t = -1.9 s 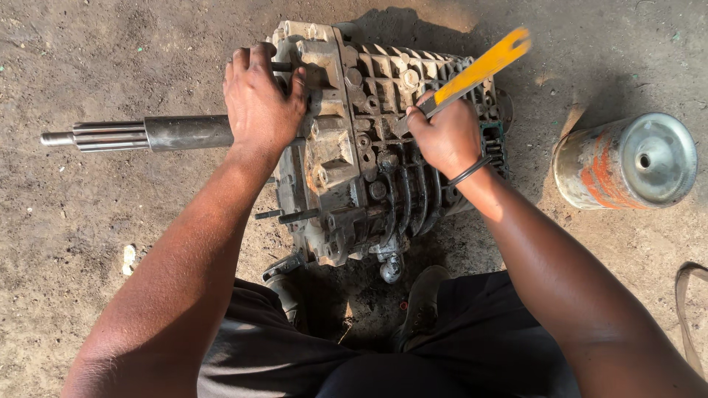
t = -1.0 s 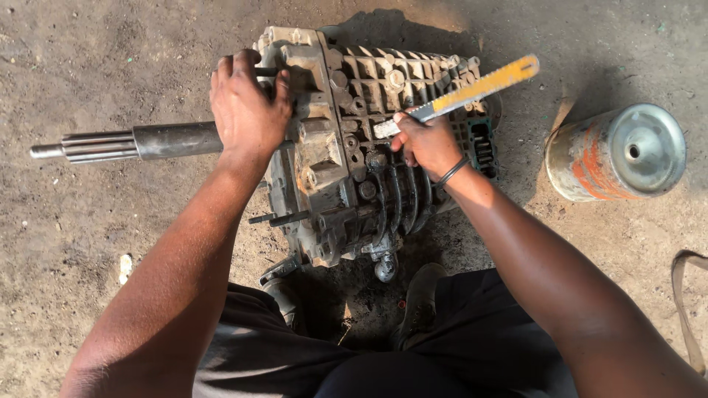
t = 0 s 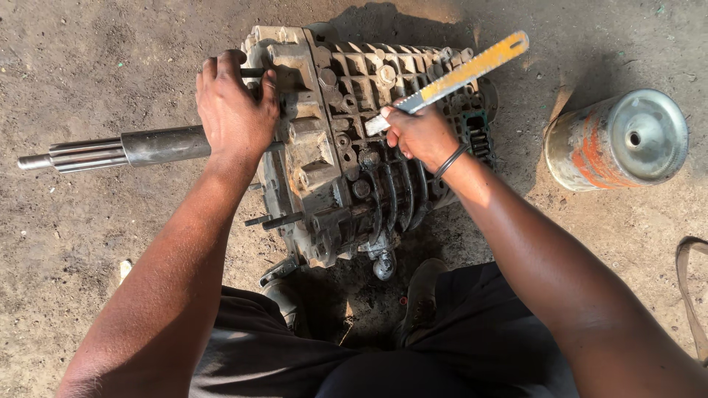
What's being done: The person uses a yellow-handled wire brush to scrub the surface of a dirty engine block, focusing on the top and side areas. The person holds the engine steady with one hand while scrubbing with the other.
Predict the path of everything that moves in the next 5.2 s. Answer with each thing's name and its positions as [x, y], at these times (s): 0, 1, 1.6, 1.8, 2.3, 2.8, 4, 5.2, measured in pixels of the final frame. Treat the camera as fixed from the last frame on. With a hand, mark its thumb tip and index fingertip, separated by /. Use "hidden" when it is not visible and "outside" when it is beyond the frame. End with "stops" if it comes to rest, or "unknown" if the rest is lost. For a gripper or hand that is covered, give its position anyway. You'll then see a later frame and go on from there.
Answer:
yellow and silver saw blade scraper: [447, 83] [448, 79] [432, 132] [437, 127] [438, 114] [429, 124] [423, 122] [431, 100]
right hand: [388, 113]/[386, 121] [390, 105]/[391, 117] [385, 134]/[373, 127] [384, 126]/[370, 120] [389, 115]/[385, 116] [391, 119]/[382, 114] [386, 122]/[380, 119] [378, 115]/[382, 120]

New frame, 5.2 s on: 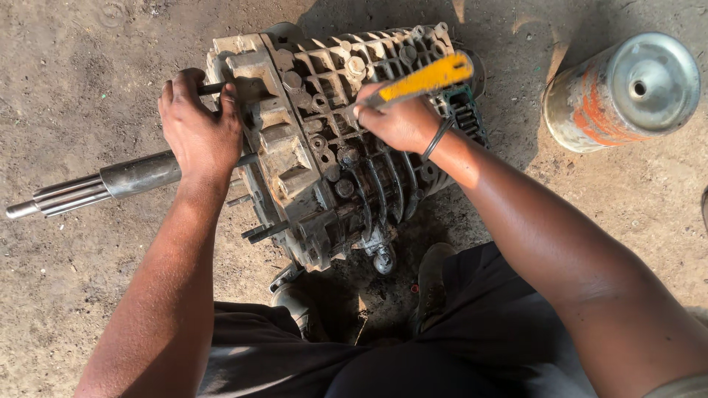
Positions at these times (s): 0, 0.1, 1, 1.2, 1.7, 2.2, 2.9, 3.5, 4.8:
yellow and silver saw blade scraper: [409, 87] [413, 81] [406, 83] [400, 82] [386, 90] [383, 90] [384, 89] [390, 64] [396, 62]
right hand: [357, 112]/[363, 116] [359, 106]/[365, 114] [352, 118]/[351, 123] [354, 111]/[357, 115] [353, 127]/[357, 130] [352, 125]/[351, 128] [345, 109]/[344, 110] [350, 113]/[353, 118] [353, 111]/[358, 120]

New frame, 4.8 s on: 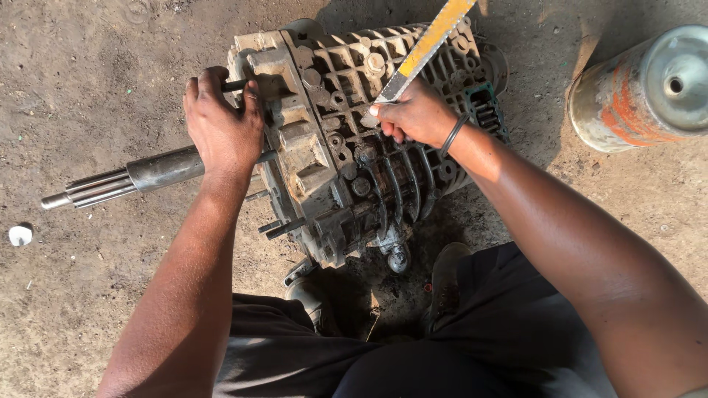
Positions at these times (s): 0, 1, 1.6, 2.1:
yellow and silver saw blade scraper: [419, 56] [436, 47] [437, 53] [441, 75]
right hand: [373, 108]/[378, 117] [382, 84]/[381, 97] [377, 107]/[382, 116] [377, 106]/[378, 123]

